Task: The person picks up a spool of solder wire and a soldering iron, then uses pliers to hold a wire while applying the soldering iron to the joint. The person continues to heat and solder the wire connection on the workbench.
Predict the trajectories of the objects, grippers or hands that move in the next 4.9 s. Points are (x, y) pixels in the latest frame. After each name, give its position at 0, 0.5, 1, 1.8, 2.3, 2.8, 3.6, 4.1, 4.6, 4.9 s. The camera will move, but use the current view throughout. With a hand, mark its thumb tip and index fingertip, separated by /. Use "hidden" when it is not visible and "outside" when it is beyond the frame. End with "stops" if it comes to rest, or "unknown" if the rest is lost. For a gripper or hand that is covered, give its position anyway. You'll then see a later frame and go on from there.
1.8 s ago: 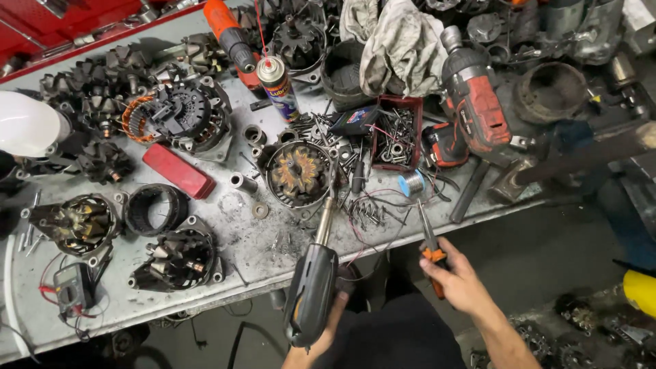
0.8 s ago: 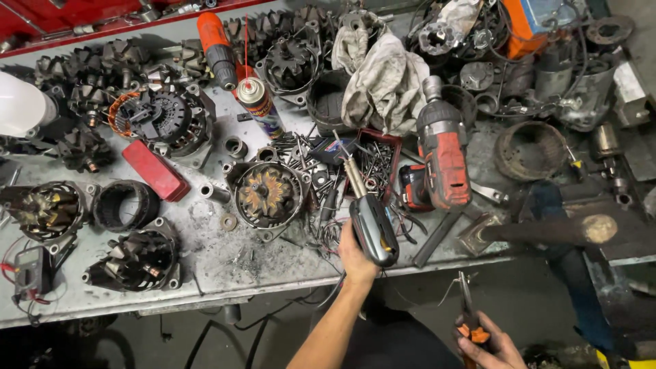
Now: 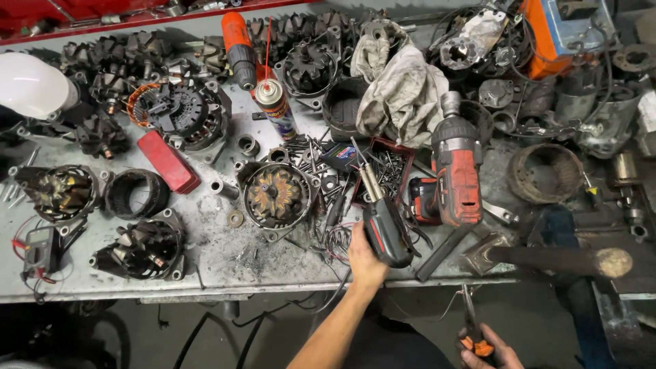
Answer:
black soldering gun: (386, 230) (300, 276) (189, 344) (164, 350) (153, 354) (163, 337) (217, 309) (215, 320) (221, 257) (229, 255)
orange-handled needle-nose pliers: (475, 340) (457, 331) (395, 324) (254, 296) (259, 282) (292, 278) (318, 318) (320, 316) (342, 318) (341, 316)
blue spool of solder wire: hidden (345, 249) (228, 312) (188, 357) (183, 353) (193, 330) (195, 283) (191, 290) stops
thin dark wire with metal tip: (443, 315) (422, 319) (360, 321) hidden hidden hidden (297, 305) (294, 311) (304, 310) (303, 308)
left hand: (394, 246)/(368, 216) (338, 262)/(324, 250) (225, 327)/(212, 308) (191, 356)/(185, 326) (186, 354)/(176, 333) (192, 339)/(189, 319) (202, 304)/(206, 281) (203, 321)/(199, 296) (249, 273)/(238, 255) (256, 274)/(240, 246)
right hand: (465, 356)/(462, 334) (450, 349)/(443, 325) (385, 337)/(381, 316) (245, 309)/(248, 287) (252, 289)/(249, 277) (286, 281)/(286, 268) (310, 325)/(312, 309) (312, 321)/(313, 306) (334, 321)/(333, 308) (333, 320)/(332, 305)

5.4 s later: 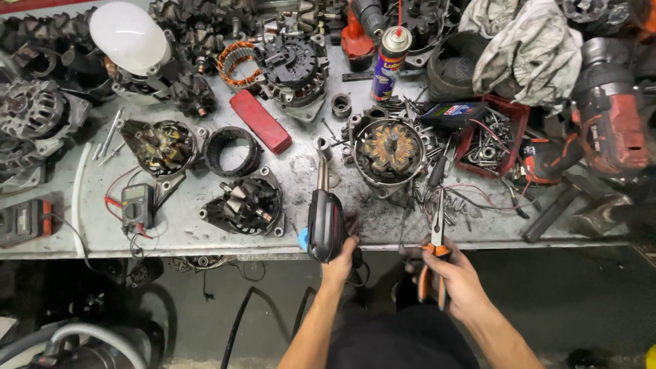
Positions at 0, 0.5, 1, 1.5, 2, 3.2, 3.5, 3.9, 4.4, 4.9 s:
black soldering gun: (325, 222) (308, 232) (309, 234) (307, 254) (319, 315) (343, 329) (341, 325) (340, 318) (335, 314) (332, 313)
orange-handled needle-nose pliers: (436, 249) (410, 249) (400, 250) (408, 259) (409, 267) (392, 268) (391, 268) stops
thin dark wire with metal tip: (402, 244) (434, 234) (436, 236) (438, 240) (442, 246) (445, 247) (445, 246) (444, 244) stops
left hand: (354, 239)/(343, 217) (347, 237)/(340, 228) (350, 238)/(335, 228) (339, 256)/(328, 251) (348, 328)/(340, 308) (351, 350)/(352, 329) (354, 348)/(352, 324) (355, 342)/(350, 324) (354, 337)/(351, 320) (352, 334)/(350, 328)
right hand: (428, 255)/(424, 244) (404, 254)/(399, 244) (388, 258)/(388, 249) (396, 265)/(397, 253) (395, 274)/(397, 266) (386, 280)/(385, 267) stops

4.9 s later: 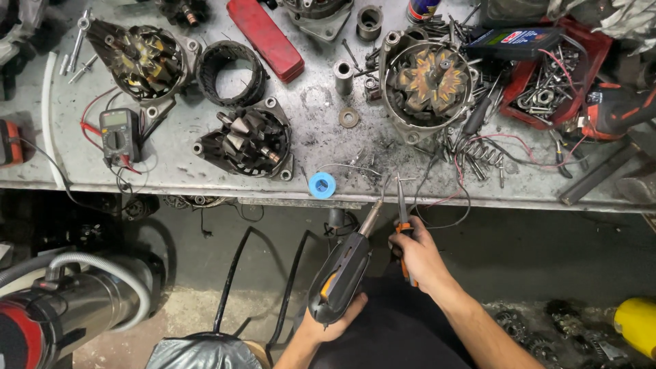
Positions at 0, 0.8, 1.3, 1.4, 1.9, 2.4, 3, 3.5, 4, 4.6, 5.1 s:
left hand: (361, 297)/(359, 291) (361, 296)/(360, 282) (362, 296)/(361, 281) (362, 296)/(361, 282) (361, 299)/(360, 287) (361, 300)/(360, 288) (361, 298)/(359, 284) (360, 297)/(358, 279) (360, 297)/(360, 274) (362, 295)/(363, 270) (361, 295)/(361, 267)

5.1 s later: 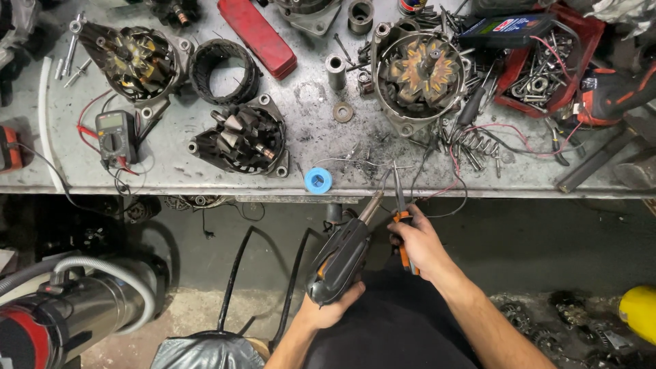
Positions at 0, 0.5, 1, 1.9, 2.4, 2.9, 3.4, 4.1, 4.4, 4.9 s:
left hand: (359, 286)/(358, 258) (360, 288)/(358, 268) (359, 287)/(358, 269) (358, 286)/(357, 273) (357, 288)/(357, 271) (356, 287)/(355, 266) (357, 288)/(357, 266) (357, 289)/(355, 281) (357, 287)/(356, 280) (357, 284)/(356, 273)

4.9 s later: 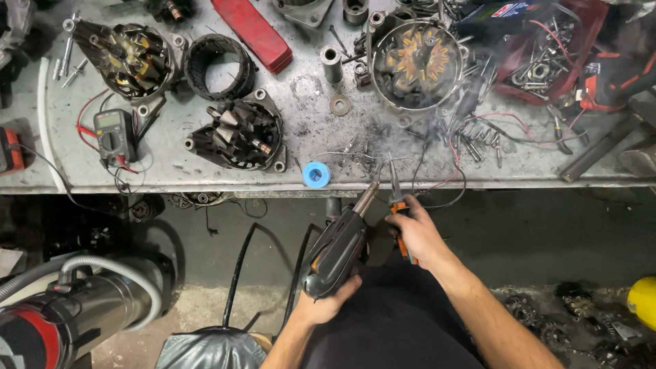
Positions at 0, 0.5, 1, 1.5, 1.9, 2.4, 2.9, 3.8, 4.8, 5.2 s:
left hand: (357, 280)/(355, 268) (355, 279)/(353, 254) (355, 278)/(355, 250) (354, 279)/(353, 255) (356, 279)/(355, 262) (356, 280)/(355, 269) (355, 280)/(354, 262) (354, 280)/(352, 266) (355, 280)/(354, 265) (355, 283)/(355, 262)

